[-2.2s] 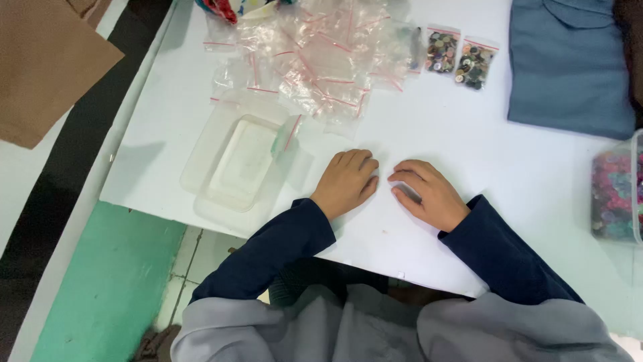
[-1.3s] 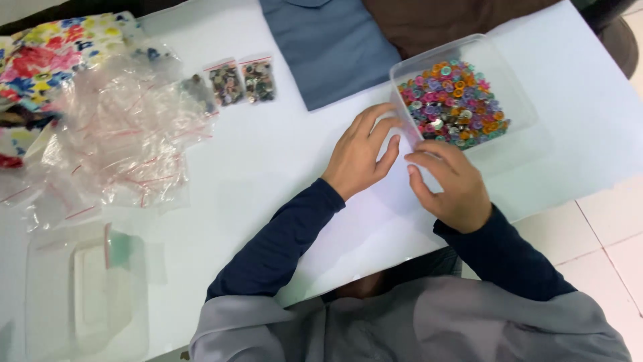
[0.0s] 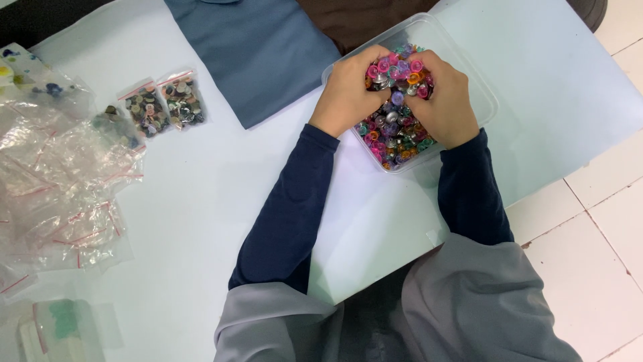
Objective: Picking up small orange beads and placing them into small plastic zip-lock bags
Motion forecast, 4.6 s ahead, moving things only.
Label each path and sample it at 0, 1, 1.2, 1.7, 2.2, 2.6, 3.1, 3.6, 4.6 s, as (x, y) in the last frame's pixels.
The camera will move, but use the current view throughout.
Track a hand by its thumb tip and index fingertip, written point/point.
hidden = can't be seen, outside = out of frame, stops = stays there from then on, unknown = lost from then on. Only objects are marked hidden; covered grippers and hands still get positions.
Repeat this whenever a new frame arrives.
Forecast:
small orange bead: hidden hidden hidden hidden (378, 73) (370, 101) (265, 159) (250, 177) (254, 173)
small orange bead: hidden hidden hidden hidden (401, 85) (400, 77) (300, 172) (281, 163) (282, 157)
left hand: (385, 91)/(394, 64) (389, 97)/(400, 73) (393, 106)/(394, 70) (391, 109)/(387, 95) (380, 85)/(385, 70) (374, 106)/(377, 100) (268, 162)/(266, 157) (253, 181)/(253, 173) (258, 177)/(257, 168)
right hand: (407, 96)/(405, 65) (428, 72)/(404, 60) (431, 79)/(411, 52) (402, 105)/(393, 87) (391, 99)/(391, 70) (403, 83)/(388, 72) (297, 178)/(283, 173) (281, 169)/(272, 165) (285, 163)/(274, 158)

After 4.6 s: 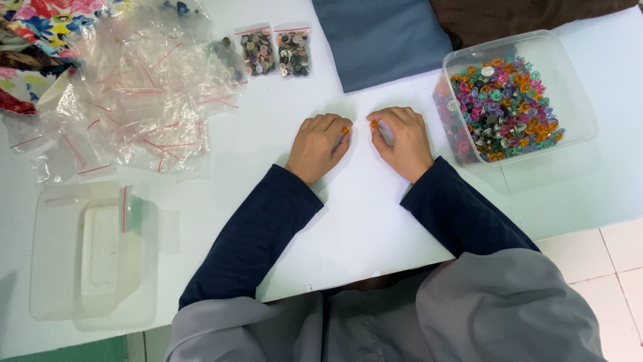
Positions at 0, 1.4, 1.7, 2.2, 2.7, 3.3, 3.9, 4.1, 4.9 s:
small orange bead: hidden hidden hidden hidden hidden hidden (505, 108) (503, 104) (525, 81)
left hand: (347, 135)/(349, 127) (471, 135)/(491, 62) (479, 125)/(476, 87) (493, 83)/(488, 79) (499, 86)/(511, 66) (466, 124)/(479, 114) (479, 85)/(488, 90) (481, 80)/(488, 89) (478, 77)/(487, 71)
right hand: (375, 130)/(369, 121) (473, 142)/(492, 71) (475, 134)/(481, 91) (501, 100)/(509, 88) (516, 84)/(512, 74) (523, 89)/(519, 72) (502, 113)/(497, 103) (504, 107)/(499, 100) (530, 85)/(529, 79)

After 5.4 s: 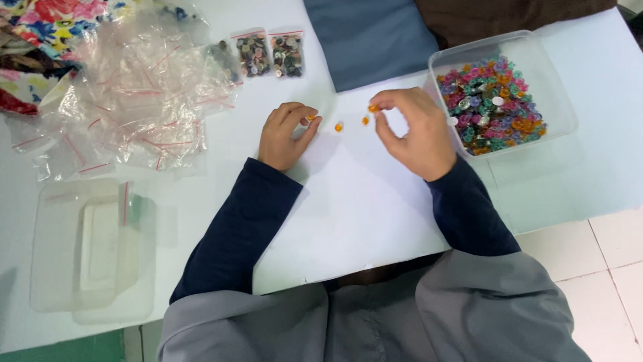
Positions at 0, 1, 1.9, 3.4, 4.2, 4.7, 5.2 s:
small orange bead: (339, 128) (339, 128) (317, 130) stops
small orange bead: (365, 121) (336, 126) (337, 123) (333, 123) (362, 111) stops
small orange bead: (309, 119) (292, 138) hidden hidden (293, 134) stops
left hand: (316, 118)/(315, 113) (306, 137)/(291, 121) (315, 135)/(310, 125) (316, 134)/(313, 125) (295, 139)/(300, 126) stops
right hand: (378, 110)/(371, 104) (334, 132)/(333, 120) (339, 129)/(337, 116) (340, 128)/(338, 121) (365, 119)/(364, 113) stops

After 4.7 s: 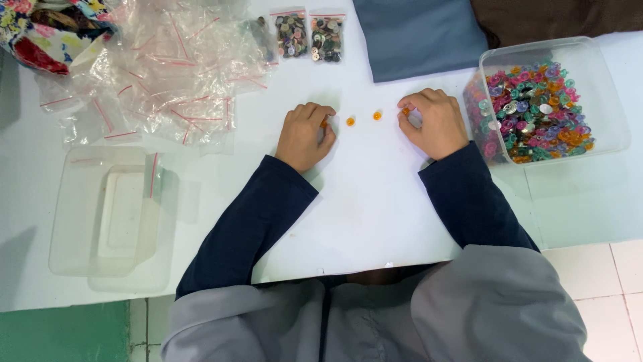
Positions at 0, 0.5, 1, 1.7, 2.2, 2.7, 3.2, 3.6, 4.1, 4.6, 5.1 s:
left hand: (327, 128)/(333, 116) (328, 128)/(333, 116) (401, 123)/(410, 102) (481, 156)/(515, 80) (499, 123)/(514, 90) (520, 103)/(545, 69) (525, 86)/(553, 73) (531, 74)/(554, 69) (531, 90)/(561, 51) (513, 100)/(538, 82) (478, 103)/(480, 102)
right hand: (402, 116)/(401, 109) (404, 119)/(402, 112) (440, 134)/(437, 109) (502, 153)/(529, 75) (523, 114)/(542, 84) (533, 108)/(551, 83) (542, 92)/(547, 82) (563, 90)/(556, 73) (529, 111)/(539, 76) (559, 87)/(546, 82) (552, 90)/(544, 82)

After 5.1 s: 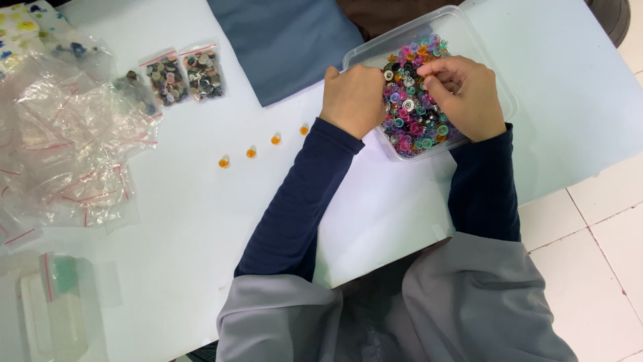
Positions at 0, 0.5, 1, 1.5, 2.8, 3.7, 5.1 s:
small orange bead: (426, 80) (427, 79) (422, 80) (308, 148) (312, 140) stops
left hand: (373, 103)/(373, 102) (377, 78)/(385, 81) (295, 158)/(295, 141) (285, 164)/(286, 157) (289, 156)/(283, 137) (290, 159)/(279, 136) (412, 109)/(405, 77)
right hand: (429, 77)/(419, 71) (431, 74)/(421, 69) (423, 78)/(417, 71) (310, 150)/(303, 145) (316, 147)/(302, 130) (320, 143)/(303, 129) (426, 97)/(421, 48)

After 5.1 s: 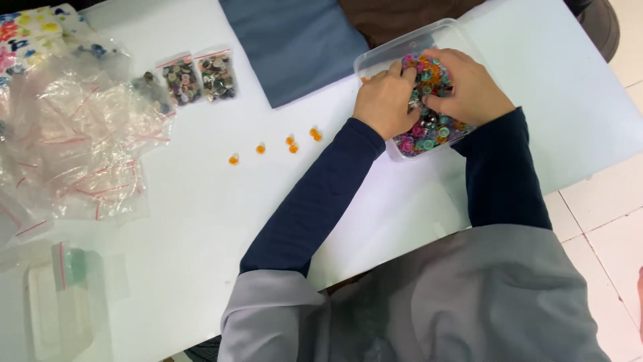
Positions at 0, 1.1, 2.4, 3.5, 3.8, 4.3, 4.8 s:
small orange bead: hidden hidden (432, 75) (275, 159) (239, 179) (232, 174) (233, 174)
left hand: (415, 111)/(408, 81) (401, 67)/(418, 70) (431, 80)/(430, 68) (309, 160)/(300, 158) (250, 176)/(238, 176) (241, 173)/(225, 173) (235, 184)/(233, 152)
right hand: (428, 99)/(423, 53) (431, 79)/(420, 70) (437, 77)/(418, 69) (418, 75)/(415, 74) (261, 160)/(257, 142) (265, 169)/(261, 161) (268, 165)/(255, 151)

